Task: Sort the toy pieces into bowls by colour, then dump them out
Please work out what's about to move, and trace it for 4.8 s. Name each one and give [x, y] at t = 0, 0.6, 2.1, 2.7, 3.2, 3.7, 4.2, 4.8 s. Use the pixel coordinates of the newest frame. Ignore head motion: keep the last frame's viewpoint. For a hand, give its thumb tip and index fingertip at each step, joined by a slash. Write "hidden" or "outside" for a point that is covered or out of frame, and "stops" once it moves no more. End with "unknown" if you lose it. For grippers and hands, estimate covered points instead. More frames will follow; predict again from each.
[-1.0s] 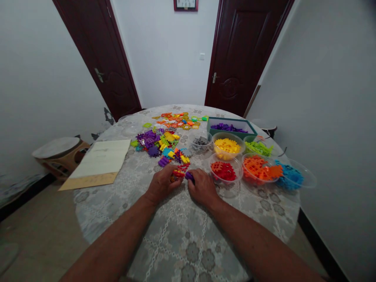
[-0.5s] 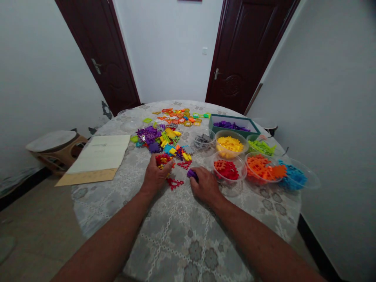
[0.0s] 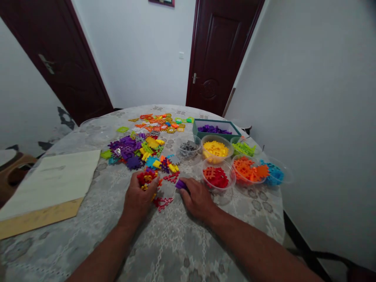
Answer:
red open-frame piece: [163, 203] [163, 203] [205, 162] [215, 173] [215, 173] hidden hidden hidden
orange open-frame piece: hidden hidden [154, 175] [154, 176] [154, 175] [163, 181] [169, 187] [177, 183]
red toothed ring: [145, 178] [138, 174] [144, 168] [144, 168] [144, 168] [156, 173] [162, 177] [161, 180]
yellow toothed ring: hidden [148, 192] [146, 188] [147, 187] [146, 187] [152, 192] [157, 196] [158, 194]
left hand: [157, 177]/[149, 175] [150, 172]/[143, 173] [153, 169]/[150, 167] [152, 168]/[150, 167] [153, 169]/[150, 167] [162, 173]/[162, 170] [167, 177]/[167, 176] [166, 174]/[165, 173]
right hand: [182, 191]/[179, 181] [185, 195]/[179, 187] [203, 168]/[199, 157] [173, 191]/[163, 183] [174, 191]/[170, 186] [210, 164]/[206, 159] [175, 190]/[173, 179] [183, 183]/[179, 176]

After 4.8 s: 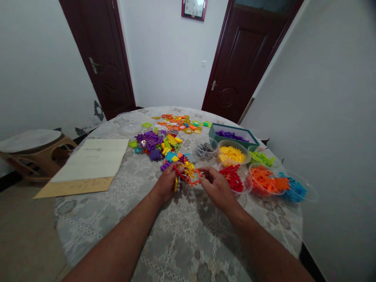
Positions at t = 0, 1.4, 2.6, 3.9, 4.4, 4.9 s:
yellow lattice piece: [187, 173] [187, 175] [193, 181] hidden hidden hidden
red toothed ring: [180, 172] [178, 176] [184, 181] [190, 181] [195, 183] [228, 170]
yellow toothed ring: [176, 184] [175, 185] [180, 190] [183, 194] [181, 195] [182, 185]
small grey toothed piece: [179, 184] [178, 186] hidden hidden [184, 194] [188, 185]
left hand: [186, 168]/[184, 167] [187, 172]/[182, 170] [191, 177]/[189, 177] [193, 179]/[193, 183] [195, 178]/[197, 179] [184, 169]/[190, 170]
right hand: [201, 179]/[197, 172] [273, 163]/[270, 158] [211, 184]/[208, 179] [223, 174]/[216, 165] [204, 183]/[196, 180] [232, 168]/[227, 165]

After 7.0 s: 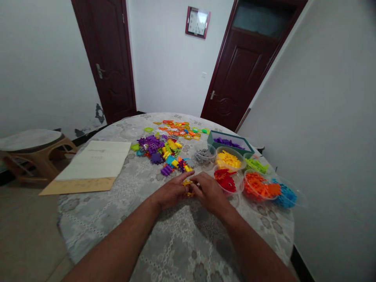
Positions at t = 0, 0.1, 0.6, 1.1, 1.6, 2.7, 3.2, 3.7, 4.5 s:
yellow toothed ring: [189, 188] [192, 187] [235, 161] hidden hidden hidden hidden hidden hidden
blue toothed ring: hidden hidden hidden hidden hidden [180, 167] [177, 167] [176, 162] [175, 159]
blue toothed plate: [170, 160] [170, 160] [170, 160] [170, 160] hidden hidden hidden hidden [177, 176]
left hand: [193, 191]/[196, 173] [195, 191]/[198, 175] [173, 164]/[170, 161] [179, 172]/[171, 156] [196, 165]/[180, 155] [180, 173]/[180, 165] [177, 172]/[176, 167] [179, 168]/[179, 162] [183, 167]/[180, 167]
right hand: [192, 186]/[188, 184] [196, 183]/[193, 183] [239, 162]/[239, 155] [199, 186]/[189, 176] [191, 192]/[189, 182] [186, 193]/[184, 182] [180, 200]/[174, 190] [181, 195]/[182, 181] [195, 184]/[190, 176]

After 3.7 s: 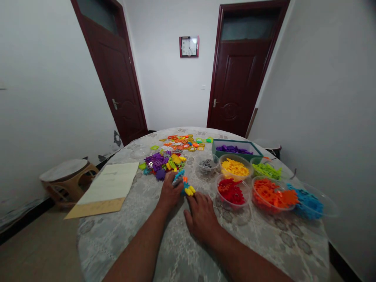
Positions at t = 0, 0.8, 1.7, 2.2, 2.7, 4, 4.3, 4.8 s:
blue toothed ring: [179, 176] [176, 174] [202, 182] [304, 182] [302, 190] hidden hidden hidden
grey toothed plate: hidden [172, 179] [189, 194] [191, 187] [193, 190] stops
blue toothed plate: hidden [180, 191] [195, 204] [195, 200] [197, 202] stops
yellow ridged block: hidden [175, 197] [183, 213] [184, 208] stops
clear bowl of blue pieces: [309, 204] [309, 204] [309, 204] [309, 204] [307, 198] [303, 196] [295, 193] [296, 199]
left hand: [182, 182]/[182, 176] [183, 181]/[182, 182] [198, 202]/[197, 202] [201, 195]/[200, 192] [204, 197]/[200, 195] stops
right hand: [187, 211]/[187, 196] [197, 199]/[192, 191] [208, 184]/[206, 179] [315, 182]/[313, 177] [301, 202]/[291, 194] [308, 205]/[304, 201] [297, 203]/[293, 200] unknown

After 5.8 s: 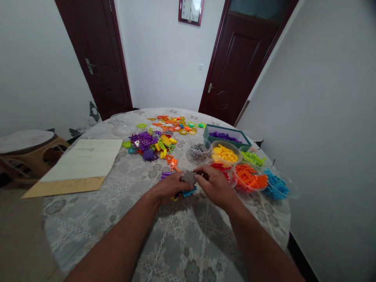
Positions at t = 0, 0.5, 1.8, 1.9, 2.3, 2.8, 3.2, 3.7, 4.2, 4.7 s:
grey toothed plate: [189, 179] [201, 148] hidden hidden hidden hidden hidden hidden hidden hidden
blue toothed plate: [189, 191] [186, 178] [276, 176] [273, 177] hidden hidden hidden hidden hidden hidden
orange ridged block: hidden [179, 172] [185, 173] [186, 174] [190, 175] [207, 178] [257, 166] [256, 172] hidden hidden
yellow ridged block: [175, 197] [174, 189] [175, 185] [176, 186] [174, 193] [172, 192] [173, 186] [177, 182] [180, 184] [188, 178]
dark purple gear: hidden hidden [178, 180] [180, 181] [180, 189] [179, 184] [179, 179] [180, 175] [179, 177] [182, 179]
left hand: [195, 189]/[194, 186] [188, 176]/[188, 170] [187, 172]/[190, 164] [188, 173]/[190, 164] [194, 179]/[195, 166] [193, 174]/[194, 168] [185, 164]/[190, 164] [182, 159]/[189, 162] [178, 157]/[187, 163] [185, 178]/[190, 166]
right hand: [198, 177]/[193, 174] [206, 151]/[201, 146] [287, 173]/[286, 164] [280, 172]/[278, 164] [208, 180]/[200, 169] [208, 184]/[204, 173] [258, 170]/[256, 163] [221, 185]/[214, 177] [181, 190]/[181, 179] [189, 181]/[186, 178]

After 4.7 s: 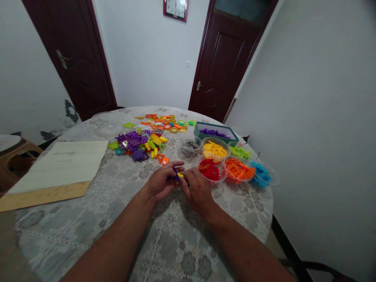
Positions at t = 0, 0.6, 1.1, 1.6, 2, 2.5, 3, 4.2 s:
yellow ridged block: [180, 175] [216, 142] hidden hidden hidden hidden hidden hidden
dark purple gear: [175, 177] [177, 172] [175, 165] [207, 139] hidden hidden hidden hidden
yellow ridged block: hidden hidden hidden [176, 175] [176, 175] [174, 175] [176, 176] [216, 148]
orange toothed piece: [163, 160] [163, 160] [163, 160] [163, 160] [165, 161] [169, 166] [172, 171] [173, 173]
left hand: [177, 176]/[182, 163] [181, 170]/[181, 160] [179, 167]/[183, 161] [153, 153]/[155, 153] [174, 181]/[171, 159] [174, 182]/[173, 169] [172, 178]/[178, 168] [172, 175]/[173, 171]
right hand: [181, 178]/[178, 175] [220, 146]/[218, 143] [179, 179]/[175, 172] [212, 141]/[208, 139] [190, 167]/[181, 159] [179, 179]/[174, 170] [180, 178]/[175, 176] [223, 146]/[221, 140]

